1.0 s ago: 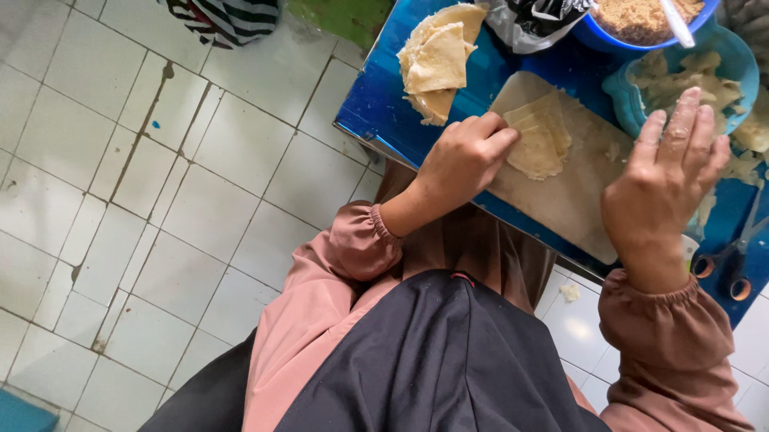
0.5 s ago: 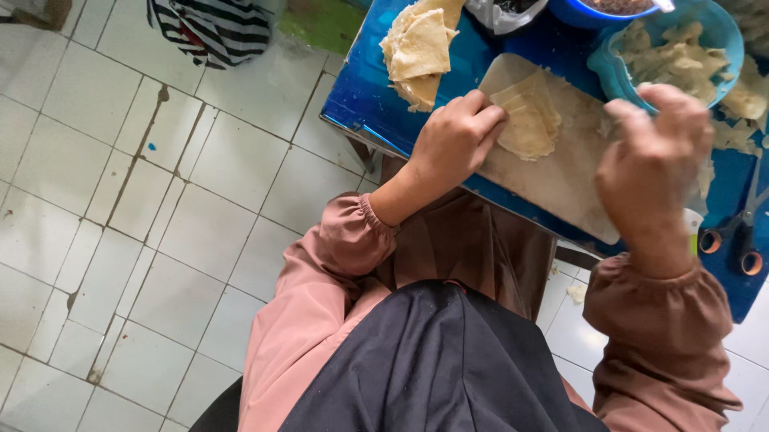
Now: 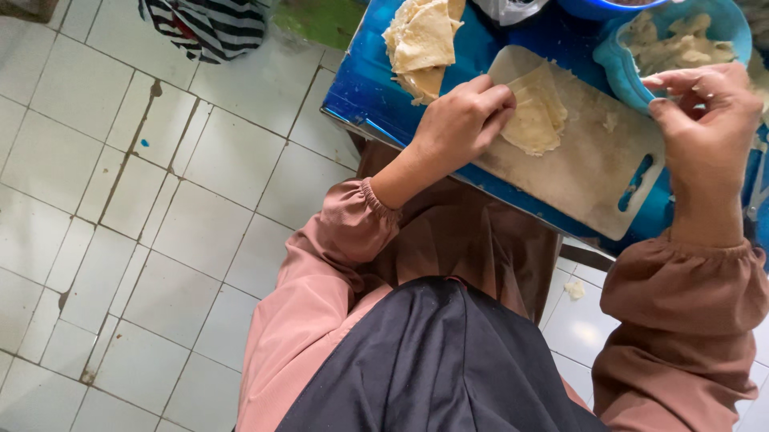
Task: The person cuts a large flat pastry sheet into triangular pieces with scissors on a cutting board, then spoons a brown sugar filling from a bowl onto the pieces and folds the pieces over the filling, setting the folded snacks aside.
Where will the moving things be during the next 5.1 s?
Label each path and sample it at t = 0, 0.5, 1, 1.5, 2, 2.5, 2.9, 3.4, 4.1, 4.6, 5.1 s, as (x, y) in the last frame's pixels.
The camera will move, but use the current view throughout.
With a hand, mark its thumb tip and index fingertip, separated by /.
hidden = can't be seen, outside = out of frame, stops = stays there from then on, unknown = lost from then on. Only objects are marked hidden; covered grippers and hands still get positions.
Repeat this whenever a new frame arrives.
white plastic spoon: outside outside outside outside outside outside outside outside (613, 180) (595, 173) hidden
triangular pastry piece: (533, 125) (533, 125) (533, 125) (533, 126) (551, 151) (559, 163) (556, 169) (560, 170) (545, 166) (553, 166) (562, 165)
left hand: (511, 110)/(506, 106) (512, 110)/(507, 107) (520, 91)/(505, 88) (521, 91)/(505, 77) (518, 91)/(507, 82) (534, 148)/(518, 144) (527, 168)/(528, 160) (539, 172)/(542, 151) (522, 162)/(534, 129) (535, 160)/(549, 126) (549, 166)/(550, 153)
right hand: (651, 110)/(645, 86) (579, 137)/(559, 105) (598, 140)/(572, 107) (576, 156)/(574, 141) (584, 174)/(584, 166) (673, 43)/(690, 20) outside outside (643, 205)/(626, 190) (596, 217)/(596, 211) unknown

